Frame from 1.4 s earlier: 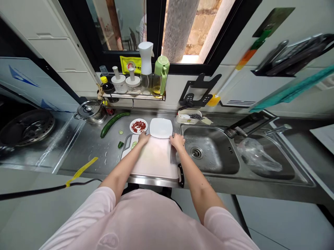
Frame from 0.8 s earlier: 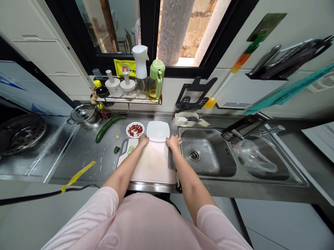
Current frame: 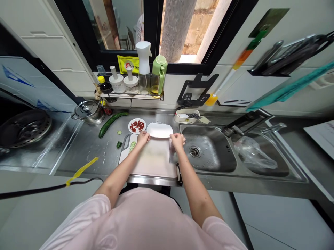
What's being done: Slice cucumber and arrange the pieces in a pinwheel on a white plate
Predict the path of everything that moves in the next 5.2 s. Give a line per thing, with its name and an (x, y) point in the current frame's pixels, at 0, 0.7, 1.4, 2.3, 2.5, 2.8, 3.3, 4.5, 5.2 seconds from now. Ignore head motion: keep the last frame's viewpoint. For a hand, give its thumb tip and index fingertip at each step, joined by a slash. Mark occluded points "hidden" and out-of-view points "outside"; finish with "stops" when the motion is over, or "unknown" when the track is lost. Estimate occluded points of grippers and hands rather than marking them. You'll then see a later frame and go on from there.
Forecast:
white square plate: (159, 131) (153, 146) (151, 151) stops
left hand: (149, 134)/(148, 134) (142, 151)/(140, 151) (141, 158)/(138, 158) (140, 160)/(139, 159) (141, 160)/(139, 159) (140, 160)/(139, 159) (141, 160)/(139, 159) (136, 161)/(134, 158) (130, 159)/(128, 159)
right hand: (172, 135)/(172, 137) (166, 152)/(168, 154) (163, 158)/(165, 159) stops

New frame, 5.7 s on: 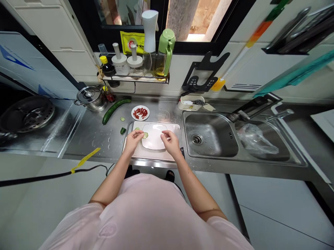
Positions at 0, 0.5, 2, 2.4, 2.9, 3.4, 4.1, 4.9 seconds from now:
thin cucumber slice: (146, 135) (150, 133) (153, 129) stops
left hand: (144, 134)/(142, 132) (148, 132)/(147, 129) (156, 132)/(153, 129) (156, 130)/(154, 127) (154, 129)/(154, 125) stops
right hand: (163, 136)/(162, 134) (153, 131)/(152, 133) (157, 133)/(156, 135) (157, 131)/(157, 133) (157, 130)/(158, 131) (157, 131)/(157, 132) (157, 130)/(157, 131) (157, 129)/(158, 128)

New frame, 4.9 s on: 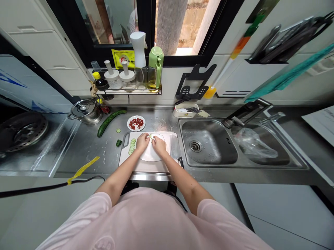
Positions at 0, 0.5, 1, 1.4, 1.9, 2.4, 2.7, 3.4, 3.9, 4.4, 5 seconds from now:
thin cucumber slice: hidden hidden (131, 152) (131, 152) (131, 152) (131, 152) (131, 152) (131, 149) (142, 138) (146, 136) (147, 138)
left hand: (149, 138)/(149, 136) (141, 144)/(141, 142) (130, 159)/(128, 156) (131, 158)/(127, 156) (130, 157)/(127, 156) (131, 155)/(129, 154) (131, 154)/(128, 154) (130, 149)/(128, 148) (140, 138)/(138, 135) (145, 137)/(143, 133) (142, 136)/(152, 145)
right hand: (153, 140)/(154, 138) (158, 143)/(157, 140) (164, 153)/(163, 150) (168, 157)/(167, 154) (176, 161)/(176, 158) (173, 160)/(172, 157) (166, 156)/(165, 153) (162, 147)/(160, 145) (155, 139)/(154, 136) (149, 134)/(147, 137) (151, 134)/(149, 137)

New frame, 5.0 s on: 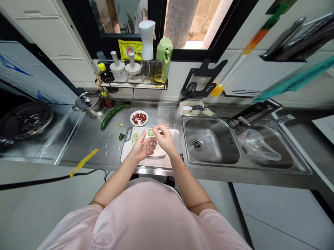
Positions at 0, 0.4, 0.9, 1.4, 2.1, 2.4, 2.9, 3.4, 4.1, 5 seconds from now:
left hand: (146, 131)/(156, 140) (148, 133)/(152, 136) (149, 135)/(147, 133) (149, 134)/(145, 128) (150, 135)/(145, 128) (152, 136)/(146, 128) (151, 136)/(147, 129) (151, 136)/(150, 133) (151, 135)/(152, 134) (152, 136)/(152, 134)
right hand: (155, 129)/(153, 132) (156, 131)/(154, 134) (156, 132)/(154, 136) (155, 133)/(153, 137) (155, 136)/(154, 139) (156, 137)/(155, 140) (155, 136)/(155, 139) (157, 135)/(157, 136) (157, 133)/(157, 133) (157, 134)/(156, 133)

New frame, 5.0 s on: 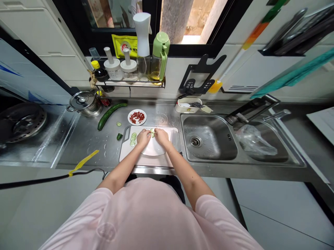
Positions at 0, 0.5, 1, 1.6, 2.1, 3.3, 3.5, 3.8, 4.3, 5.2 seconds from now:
left hand: (151, 135)/(151, 133) (151, 135)/(152, 133) (151, 134)/(151, 133) (151, 134)/(152, 132) (151, 135)/(152, 134) (147, 140)/(149, 138) (144, 144)/(145, 141) (133, 146)/(134, 143) (132, 146)/(129, 145) (132, 145)/(130, 146)
right hand: (156, 133)/(155, 132) (157, 134)/(155, 132) (154, 136)/(153, 135) (154, 136)/(155, 134) (154, 136)/(155, 134) (156, 137)/(155, 134) (155, 141)/(154, 138) (158, 146)/(156, 143) (162, 149)/(161, 147) (164, 151)/(162, 149)

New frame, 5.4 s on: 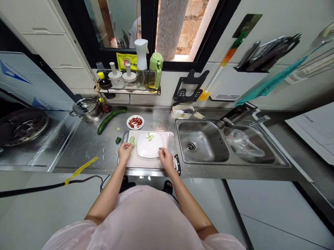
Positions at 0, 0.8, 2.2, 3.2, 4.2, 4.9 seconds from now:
thin cucumber slice: (133, 145) (148, 136) (149, 134) (149, 133) (157, 143) (158, 144)
right hand: (160, 151)/(159, 149) (152, 133)/(150, 132) (153, 133)/(152, 135) (153, 134)/(152, 138) (160, 144)/(159, 145) (160, 146)/(160, 145)

